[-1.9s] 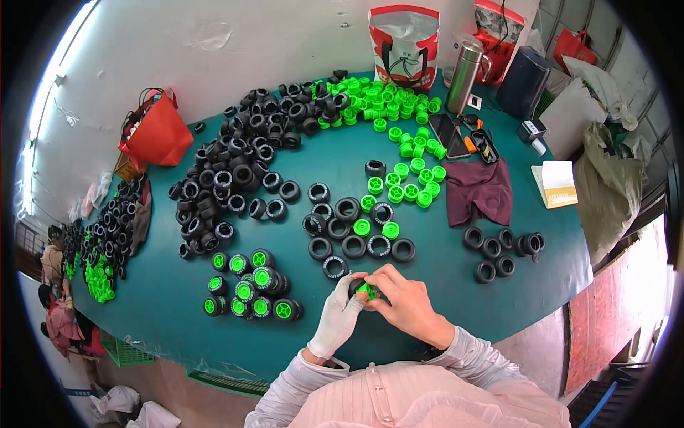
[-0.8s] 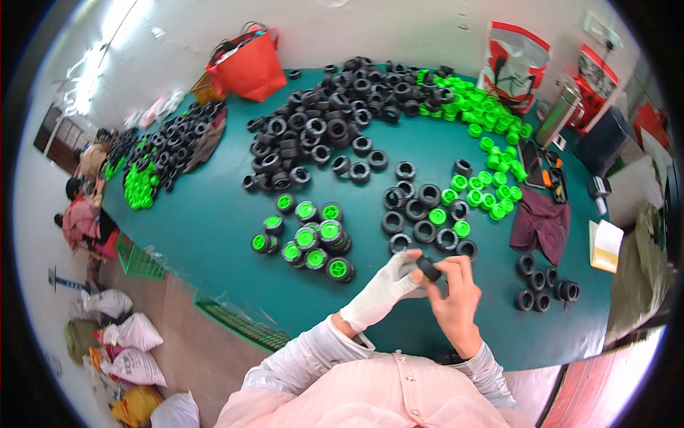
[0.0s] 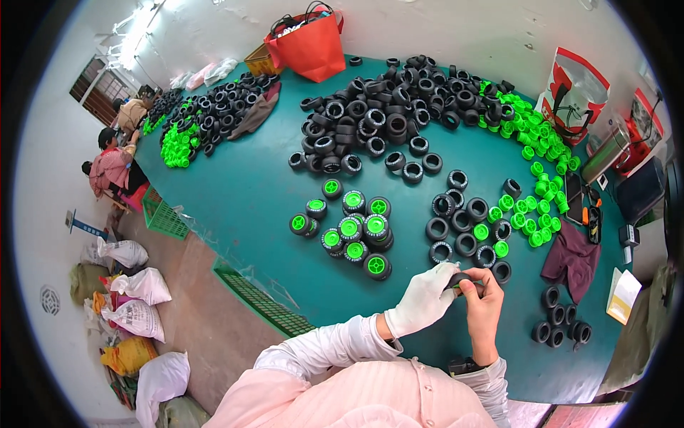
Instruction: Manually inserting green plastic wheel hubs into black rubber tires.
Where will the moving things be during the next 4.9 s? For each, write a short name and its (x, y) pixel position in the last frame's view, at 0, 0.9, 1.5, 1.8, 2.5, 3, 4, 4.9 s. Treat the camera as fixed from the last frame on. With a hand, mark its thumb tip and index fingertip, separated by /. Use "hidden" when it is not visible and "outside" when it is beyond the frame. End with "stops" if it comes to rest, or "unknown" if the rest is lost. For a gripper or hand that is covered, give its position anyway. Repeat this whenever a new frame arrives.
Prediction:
black tire with green hub: (460, 284) (449, 273) (451, 279) (455, 270) (455, 276) (456, 277) (456, 280) (459, 291)
left hand: (456, 288)/(455, 268) (442, 279)/(447, 263) (448, 280)/(448, 266) (456, 270)/(456, 258) (459, 278)/(454, 266) (448, 268)/(454, 268) (453, 275)/(452, 268) (454, 283)/(454, 278)
right hand: (461, 280)/(465, 275) (454, 279)/(462, 270) (456, 276)/(461, 272) (462, 270)/(463, 269) (467, 266)/(463, 270) (471, 270)/(464, 271) (464, 282)/(466, 278) (466, 286)/(467, 278)

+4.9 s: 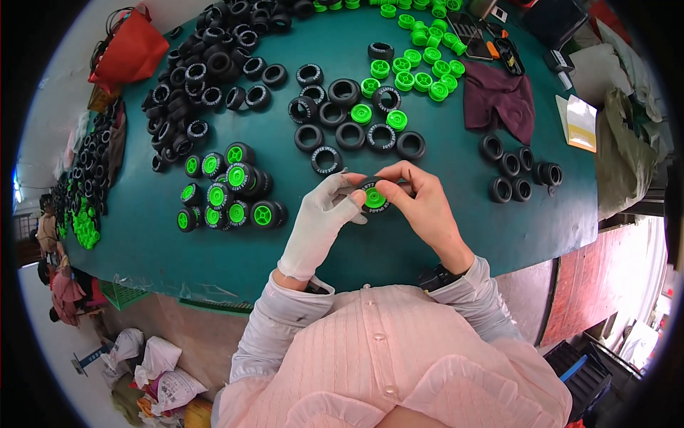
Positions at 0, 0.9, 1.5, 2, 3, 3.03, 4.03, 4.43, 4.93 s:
black tire with green hub: (373, 195) (339, 190) (340, 187) (344, 189) (351, 190) (351, 191) (359, 189) (359, 188) (365, 193)
left hand: (359, 191)/(361, 183) (342, 191)/(346, 163) (347, 189)/(347, 164) (349, 200)/(351, 171) (354, 199)/(355, 176) (355, 199)/(357, 177) (366, 195)/(361, 164) (365, 193)/(364, 171) (367, 198)/(366, 173)
right hand: (378, 185)/(376, 174) (381, 181)/(379, 179) (363, 192)/(365, 194) (363, 194)/(369, 191) (366, 200)/(365, 178) (366, 201)/(365, 180) (374, 198)/(372, 175) (378, 192)/(377, 176) (381, 197)/(378, 173)

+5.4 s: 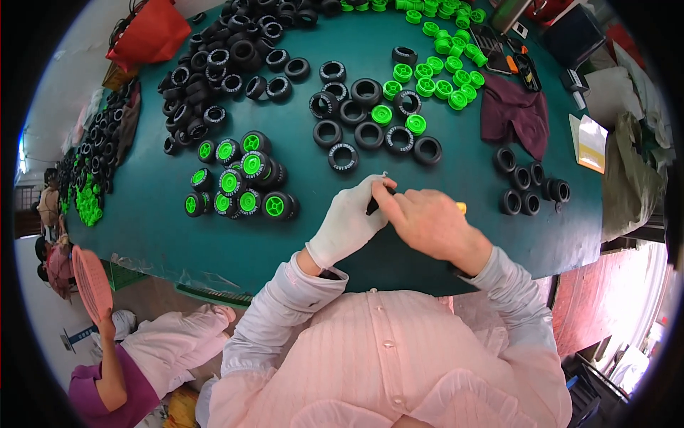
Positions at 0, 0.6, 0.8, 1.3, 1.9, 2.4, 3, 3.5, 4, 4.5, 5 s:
black tire with green hub: (379, 199) (352, 203) (356, 200) (372, 198) (362, 194) (354, 205) (256, 207) (286, 183) (329, 181) (327, 212) (299, 177)
left hand: (386, 206)/(390, 183) (316, 184)/(359, 172) (319, 189)/(362, 177) (350, 189)/(374, 176) (338, 167)/(381, 178) (340, 181)/(368, 175) (223, 196)/(281, 163) (249, 174)/(306, 148) (364, 193)/(327, 153) (339, 225)/(328, 193) (300, 209)/(260, 165)
right hand: (397, 213)/(380, 186) (430, 192)/(418, 187) (424, 198)/(414, 193) (426, 196)/(422, 194) (443, 187)/(437, 183) (429, 179)/(434, 167) (433, 184)/(439, 166) (423, 188)/(432, 171) (420, 190)/(430, 172) (423, 190)/(431, 173) (416, 194)/(423, 179)

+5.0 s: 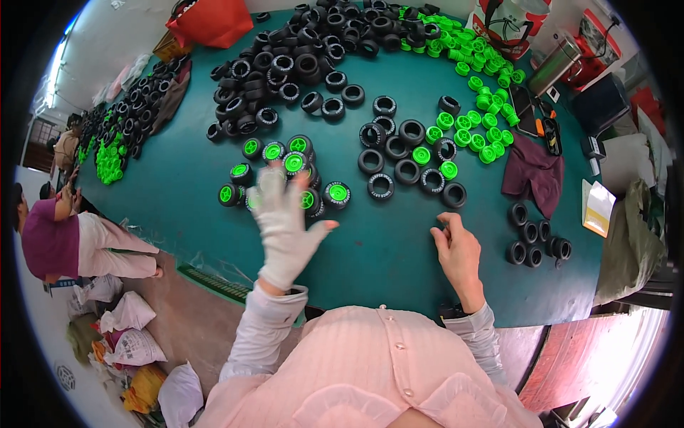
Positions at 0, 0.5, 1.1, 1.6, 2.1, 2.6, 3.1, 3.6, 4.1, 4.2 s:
thin yellow-handled pry tool: hidden hidden hidden hidden hidden (464, 169) (444, 194) hidden hidden hidden
empty black rubber tire: (411, 132) (411, 132) (411, 132) (411, 132) (411, 132) (410, 132) (416, 169) (414, 210) stops
pair of green-hub wheels: (235, 184) (236, 188) (243, 179) (230, 174) (235, 180) (188, 292) hidden hidden hidden hidden
left hand: (327, 224)/(301, 174) (250, 217)/(230, 181) (246, 199)/(244, 171) (234, 189)/(234, 160) (239, 186)/(235, 160) (190, 286)/(185, 287) (251, 273)/(252, 270) (233, 288)/(234, 287) (179, 297)/(169, 294) (180, 278)/(169, 272)
right hand: (434, 230)/(443, 217) (372, 232)/(376, 217) (376, 231)/(380, 217) (489, 244)/(497, 239) (438, 196)/(447, 189) (402, 150)/(421, 124) (401, 191)/(427, 156) (398, 226)/(430, 194) (416, 238)/(435, 205) (413, 236)/(431, 203)

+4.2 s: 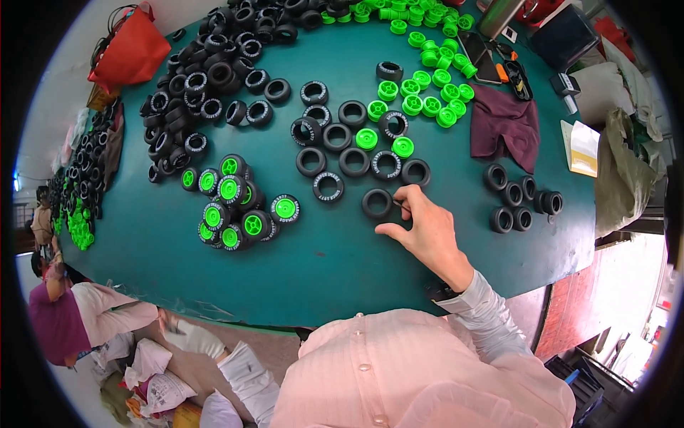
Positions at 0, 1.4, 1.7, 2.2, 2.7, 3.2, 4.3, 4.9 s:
black tire with green hub: (190, 179) (190, 179) (190, 179) (190, 179) (199, 176) (198, 173) (190, 163) (199, 165)
left hand: (173, 320)/(162, 317) (227, 239)/(203, 208) (220, 239)/(202, 213) (171, 304)/(157, 317) (213, 181)/(198, 161) (212, 183)/(203, 157) (197, 174)/(194, 150) (203, 178)/(201, 153)
right hand: (384, 227)/(396, 187) (411, 212)/(418, 197) (412, 211)/(418, 197) (415, 203)/(420, 194) (421, 197)/(422, 192) (396, 206)/(403, 191) (389, 206)/(398, 198) (394, 206)/(403, 199)

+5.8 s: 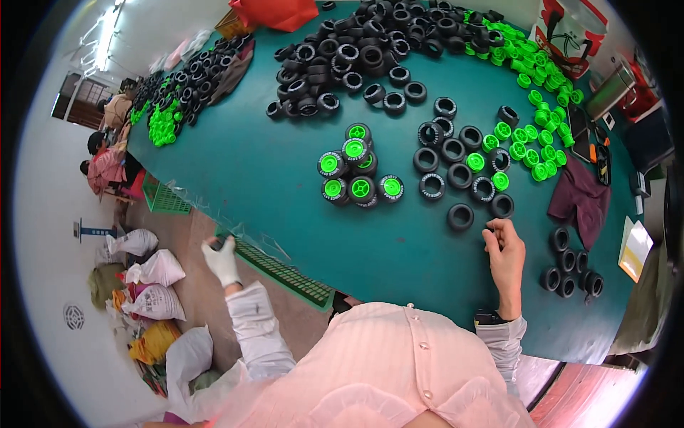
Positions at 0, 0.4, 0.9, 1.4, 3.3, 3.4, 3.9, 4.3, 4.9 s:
black tire with green hub: (391, 187) (391, 187) (391, 187) (391, 187) (391, 187) (391, 187) (390, 200) (384, 197) (368, 203)
pair of green-hub wheels: (332, 177) (332, 177) (338, 176) (325, 162) hidden hidden hidden hidden hidden
black tire with green hub: (361, 189) (361, 189) (361, 189) (361, 189) (358, 200) (355, 199) (376, 198) (370, 194) (356, 212)
left hand: (230, 227)/(216, 227) (322, 211)/(299, 151) (340, 192)/(337, 153) (327, 179)/(320, 149) (362, 213)/(361, 184) (360, 213)/(359, 186) (371, 202)/(371, 173) (367, 202)/(373, 171) (358, 208)/(355, 183)
right hand: (485, 232)/(490, 227) (489, 231)/(493, 228) (482, 234)/(489, 229) (481, 236)/(488, 232) (485, 233)/(490, 229) (485, 234)/(490, 229) (474, 229)/(482, 224) stops

